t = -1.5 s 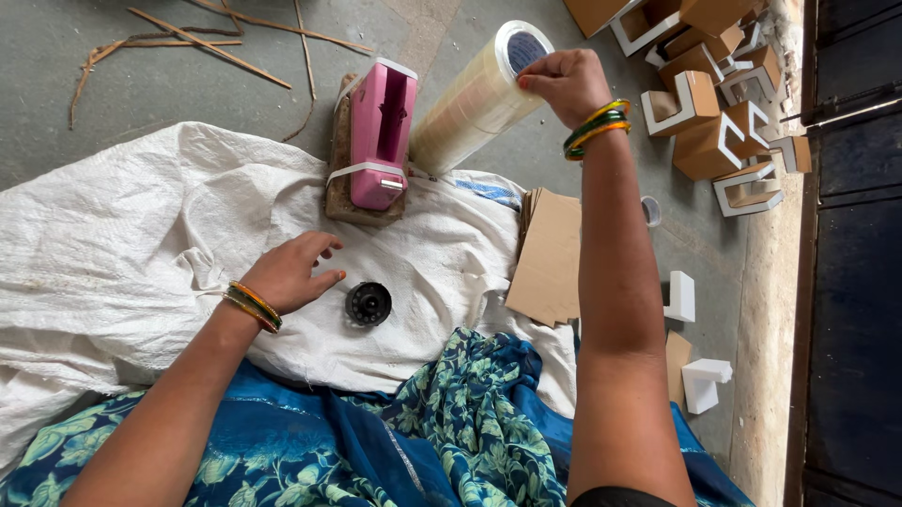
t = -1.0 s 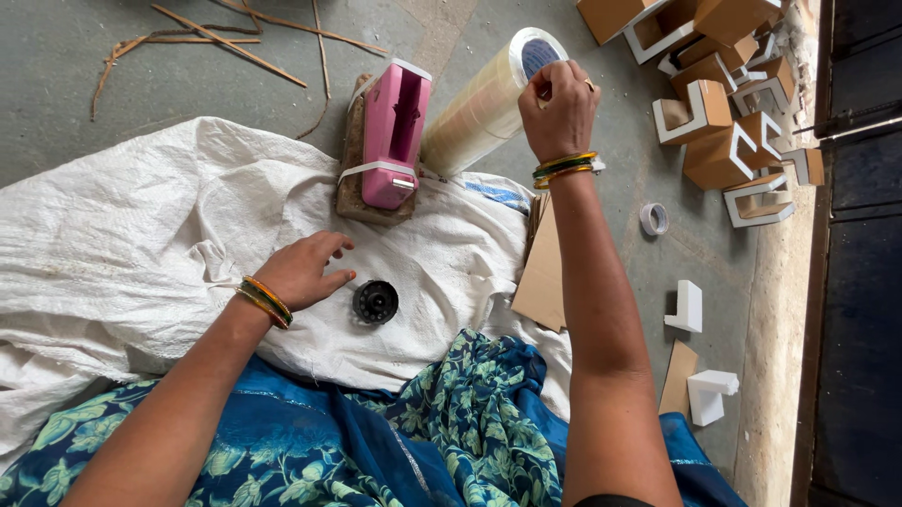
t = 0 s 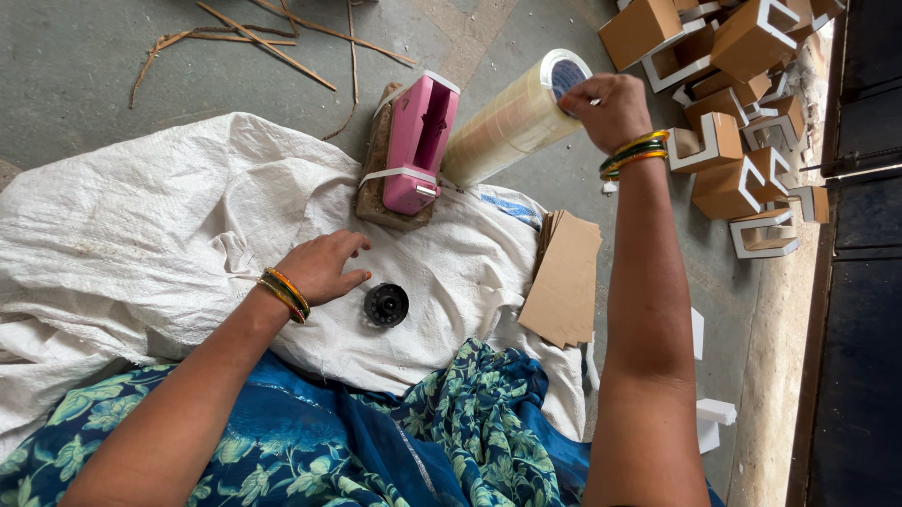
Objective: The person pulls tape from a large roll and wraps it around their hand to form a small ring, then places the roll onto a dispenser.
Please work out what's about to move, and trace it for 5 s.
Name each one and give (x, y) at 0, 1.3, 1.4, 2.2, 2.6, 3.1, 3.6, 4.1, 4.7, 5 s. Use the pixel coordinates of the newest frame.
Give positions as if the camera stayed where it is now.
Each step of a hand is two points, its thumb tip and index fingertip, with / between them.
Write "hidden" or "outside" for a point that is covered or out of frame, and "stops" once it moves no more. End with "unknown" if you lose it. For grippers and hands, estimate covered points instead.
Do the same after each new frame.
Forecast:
stack of clear tape rolls: (513, 120) (513, 120) (513, 120) (513, 120) (513, 120) (513, 120) (503, 129) (508, 120) (555, 165) (532, 268)
scrap of clear plastic wrap: hidden (600, 30) (628, 51) outside hidden hidden hidden hidden hidden hidden
left hand: (366, 276)/(364, 246) (367, 280)/(364, 250) (367, 280)/(364, 249) (365, 278)/(361, 250) (367, 278)/(364, 251) (368, 278)/(366, 251) (367, 278)/(365, 250) (365, 277)/(363, 250) (352, 260)/(351, 233) (358, 249)/(357, 223)
right hand: (559, 109)/(564, 101) (626, 27)/(630, 31) (670, 55)/(668, 59) outside/(620, 7) unknown

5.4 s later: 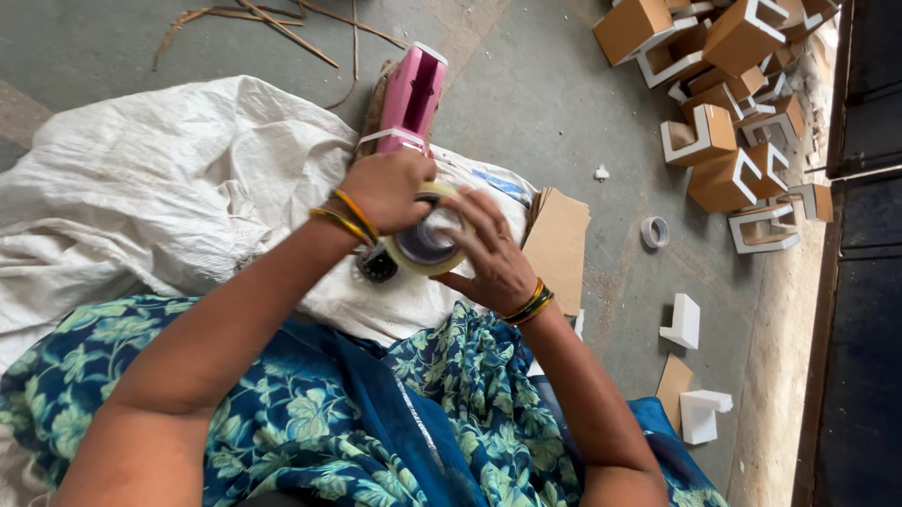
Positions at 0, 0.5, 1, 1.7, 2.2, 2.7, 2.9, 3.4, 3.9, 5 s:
stack of clear tape rolls: (426, 239) (413, 257) (472, 204) (509, 203) (515, 204) (506, 204) (502, 208) (511, 232) (499, 227) (483, 233)
left hand: (424, 200)/(426, 179) (425, 212)/(414, 211) (451, 226)/(442, 202) (493, 202)/(484, 222) (489, 202)/(488, 218) (505, 251)/(487, 157) (516, 257)/(510, 166) (529, 278)/(533, 199) (482, 245)/(496, 192) (471, 220)/(459, 230)
right hand: (433, 274)/(445, 223) (413, 285)/(441, 204) (431, 234)/(490, 172) (469, 219)/(524, 198) (469, 221)/(529, 201) (502, 211)/(513, 216) (501, 226)/(511, 225) (523, 258)/(539, 259) (490, 257)/(514, 251) (466, 265)/(485, 262)

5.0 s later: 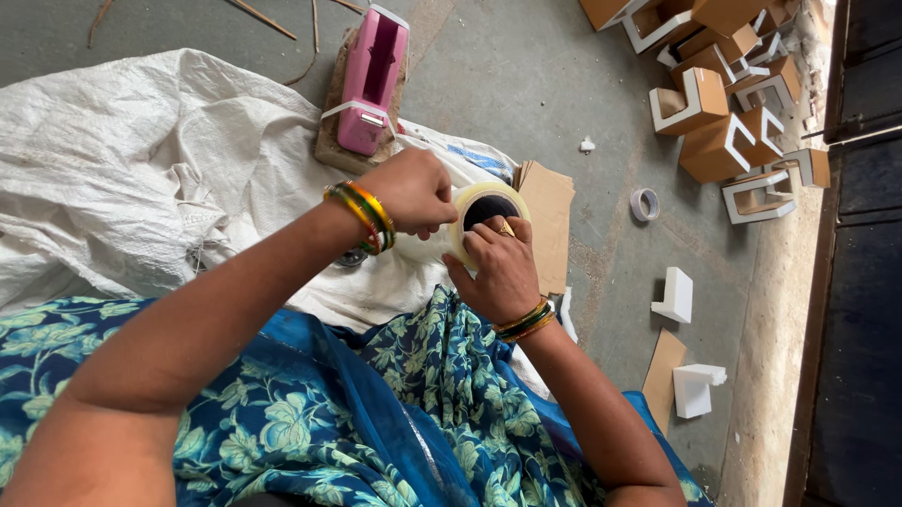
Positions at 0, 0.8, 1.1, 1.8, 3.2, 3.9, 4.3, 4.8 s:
left hand: (450, 212)/(438, 223) (441, 204)/(432, 216) (455, 211)/(447, 215) (445, 203)/(437, 217) (456, 205)/(442, 211) (433, 219)/(424, 230) (454, 214)/(448, 224) (444, 229)/(434, 238)

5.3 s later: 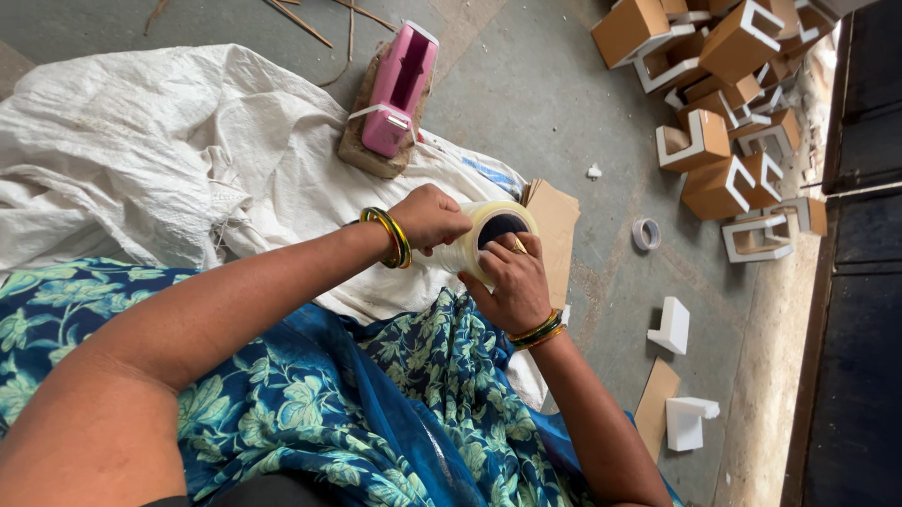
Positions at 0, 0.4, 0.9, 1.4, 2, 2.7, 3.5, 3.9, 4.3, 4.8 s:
stack of clear tape rolls: (469, 239) (458, 251) (448, 243) (473, 240) (478, 191) (510, 166) (517, 184) (481, 188) stops
single clear tape roll: hidden hidden hidden hidden (557, 194) (601, 177) (567, 193) (559, 185) (404, 229) (361, 224)
left hand: (464, 226)/(446, 241) (416, 225)/(403, 224) (461, 164)/(457, 161) (460, 254)/(457, 225) (483, 247)/(478, 160) (504, 225)/(489, 132) (551, 121)/(533, 79) (521, 104)/(530, 87) (381, 203)/(401, 208) (337, 196)/(337, 181)
right hand: (461, 277)/(481, 271) (465, 300)/(470, 286) (478, 297)/(487, 286) (479, 261)/(488, 264) (521, 248)/(530, 243) (582, 180)/(579, 174) (542, 193)/(554, 188) (568, 183)/(552, 186) (450, 178)/(430, 207) (380, 246)/(372, 216)

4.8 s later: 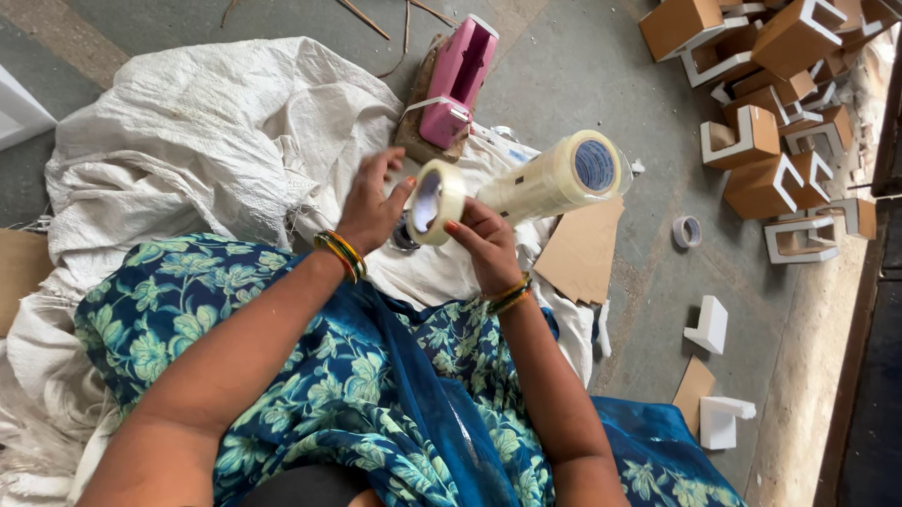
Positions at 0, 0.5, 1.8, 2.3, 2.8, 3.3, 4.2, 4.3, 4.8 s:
single clear tape roll: (435, 203) (444, 217) (461, 245) (460, 261) (459, 261) (458, 262) (464, 257) (465, 253) (414, 256)
left hand: (414, 176)/(412, 162) (434, 208)/(440, 174) (443, 217)/(433, 230) (441, 248)/(434, 245) (437, 251)/(430, 248) (436, 251)/(428, 247) (441, 239)/(441, 226) (448, 245)/(451, 220) (432, 243)/(427, 228)
right hand: (453, 224)/(445, 197) (481, 202)/(456, 195) (493, 203)/(480, 227) (472, 211)/(471, 238) (467, 210)/(466, 239) (465, 212)/(465, 241) (472, 208)/(476, 235) (476, 208)/(476, 232) (458, 238)/(455, 231)

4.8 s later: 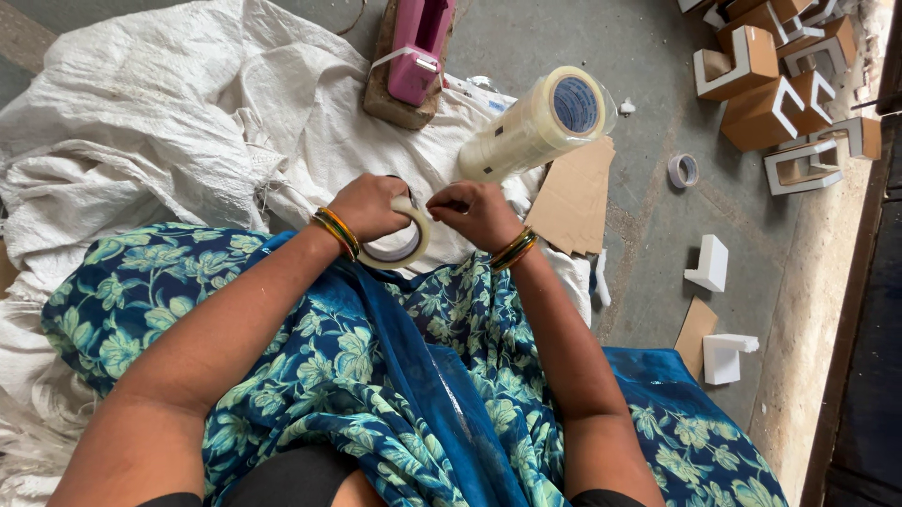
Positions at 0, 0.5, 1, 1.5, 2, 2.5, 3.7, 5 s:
single clear tape roll: (393, 234) (392, 247) (389, 246) (409, 225) (426, 182) (437, 178) (441, 176) (443, 172)
left hand: (411, 218)/(404, 203) (407, 237)/(405, 219) (407, 241)/(405, 224) (417, 217)/(412, 201) (428, 202)/(416, 160) (413, 196)/(400, 207) (409, 200)/(403, 218) (404, 168)/(417, 179)
right hand: (436, 211)/(433, 204) (424, 227)/(423, 223) (418, 234)/(423, 229) (433, 199)/(431, 188) (450, 174)/(423, 167) (427, 196)/(419, 188) (422, 204)/(420, 181) (421, 203)/(420, 177)

